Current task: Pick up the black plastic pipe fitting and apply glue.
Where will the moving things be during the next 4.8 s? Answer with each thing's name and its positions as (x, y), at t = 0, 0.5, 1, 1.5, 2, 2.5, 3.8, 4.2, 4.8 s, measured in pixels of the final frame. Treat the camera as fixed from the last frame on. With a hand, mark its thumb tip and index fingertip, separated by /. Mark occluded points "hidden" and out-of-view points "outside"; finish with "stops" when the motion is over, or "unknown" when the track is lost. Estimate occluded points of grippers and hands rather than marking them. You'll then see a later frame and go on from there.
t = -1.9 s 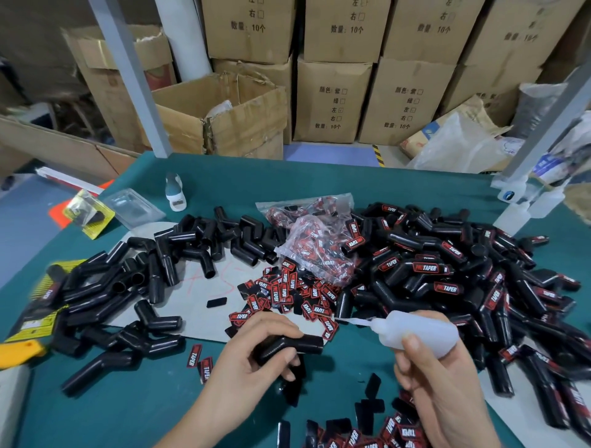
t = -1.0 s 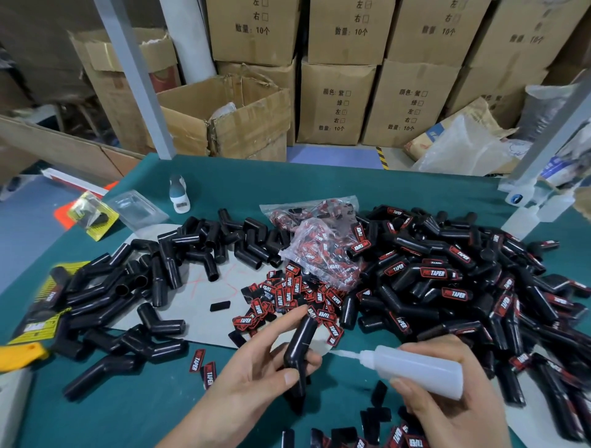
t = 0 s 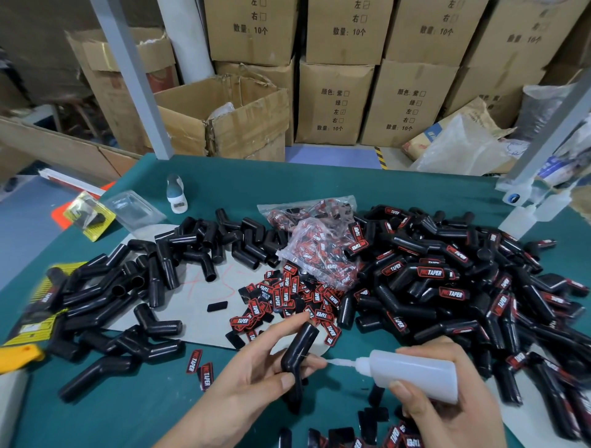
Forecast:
white squeeze glue bottle: (411, 375) (410, 376) (412, 376) (412, 376) (410, 377) (410, 377) (422, 372) (420, 372) (427, 371)
right hand: (390, 384)/(395, 349) (390, 378)/(394, 349) (389, 383)/(396, 353) (389, 388)/(394, 355) (386, 383)/(393, 352) (387, 385)/(393, 353) (397, 377)/(406, 346) (398, 382)/(405, 348) (401, 382)/(411, 350)

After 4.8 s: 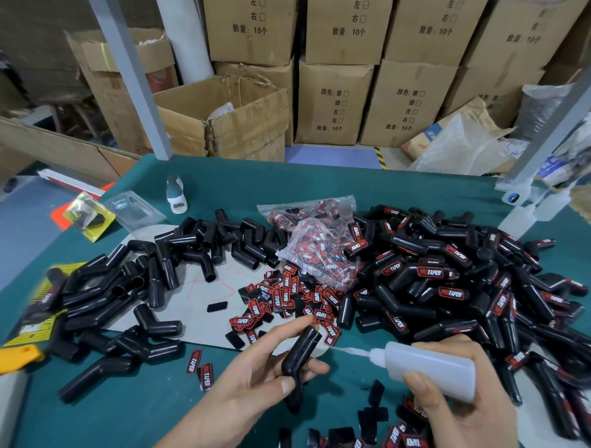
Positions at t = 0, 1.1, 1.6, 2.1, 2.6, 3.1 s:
white squeeze glue bottle: (427, 370) (425, 370) (415, 377) stops
left hand: (298, 378)/(306, 320) (297, 381)/(307, 321) (293, 370)/(294, 314) (298, 374)/(307, 318) (297, 380)/(306, 319) (297, 374)/(299, 316)
right hand: (401, 382)/(410, 350) (406, 366)/(411, 343) (392, 385)/(398, 348) (394, 390)/(401, 356) (390, 384)/(396, 351) (391, 389)/(398, 356)

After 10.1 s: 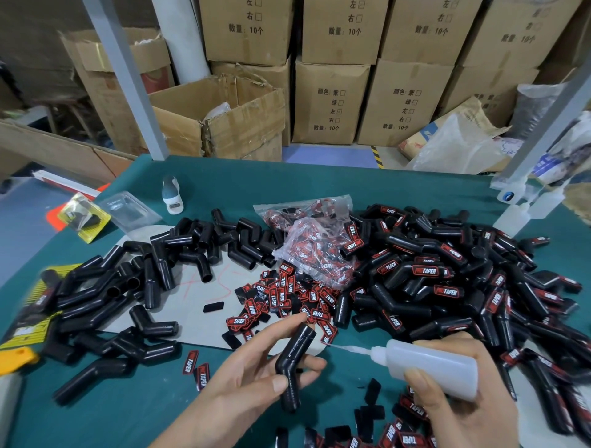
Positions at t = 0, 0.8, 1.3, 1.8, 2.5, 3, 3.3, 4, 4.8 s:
white squeeze glue bottle: (429, 369) (421, 374) (420, 375) (425, 372) (419, 376) (420, 375) (418, 376) (417, 377) (448, 352)
left hand: (284, 366)/(287, 312) (287, 370)/(291, 315) (286, 368)/(287, 313) (285, 370)/(288, 313) (284, 366)/(285, 313) (290, 372)/(293, 315) (292, 372)/(295, 314) (289, 369)/(290, 312) (292, 370)/(299, 310)
right hand: (404, 382)/(412, 346) (395, 381)/(404, 352) (395, 385)/(402, 350) (398, 382)/(406, 351) (395, 384)/(402, 355) (395, 383)/(402, 351) (392, 381)/(400, 349) (394, 384)/(400, 351) (422, 356)/(442, 340)

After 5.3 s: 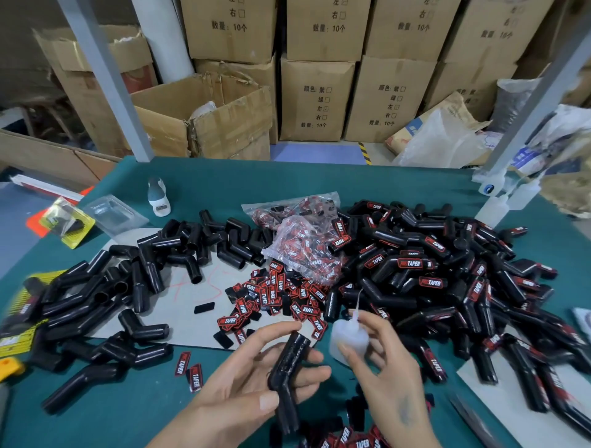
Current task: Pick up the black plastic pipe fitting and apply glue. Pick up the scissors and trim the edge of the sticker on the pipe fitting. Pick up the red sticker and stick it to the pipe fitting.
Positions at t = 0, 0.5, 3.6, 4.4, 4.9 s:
black angled plastic pipe fitting: (282, 379) (325, 425) hidden (318, 445) (290, 361)
black-handled scissors: (482, 429) (482, 429) hidden (530, 433) (519, 432)
left hand: (291, 386)/(304, 323) (323, 425)/(335, 371) unknown

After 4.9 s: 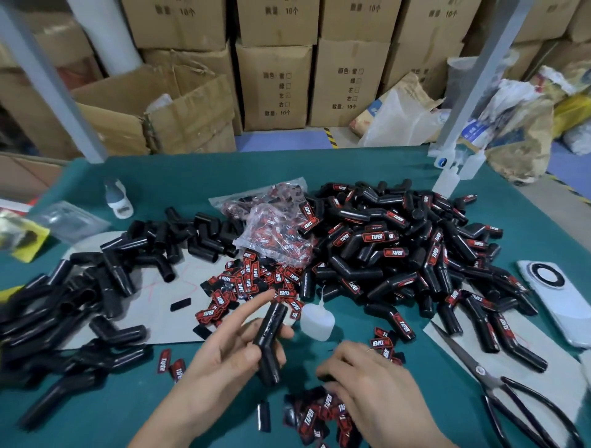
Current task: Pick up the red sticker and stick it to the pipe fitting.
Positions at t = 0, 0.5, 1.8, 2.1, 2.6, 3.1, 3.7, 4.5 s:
black angled plastic pipe fitting: (267, 341) (258, 323) (240, 313) (245, 323) (266, 338) (270, 345) stops
red and black logo sticker: hidden hidden (310, 344) (306, 346) (293, 352) (286, 359) stops
left hand: (265, 350)/(271, 295) (249, 320)/(269, 298) (251, 340)/(252, 292) (252, 324)/(261, 310) (263, 344)/(270, 308) (270, 353)/(278, 316) (267, 356)/(280, 321) (269, 355)/(280, 322)
right hand: (320, 437)/(315, 405) (304, 373)/(295, 365) (300, 345)/(305, 338) (298, 351)/(305, 341) (290, 354)/(295, 351) (287, 363)/(290, 360) (285, 366)/(292, 364) (284, 367)/(288, 360)

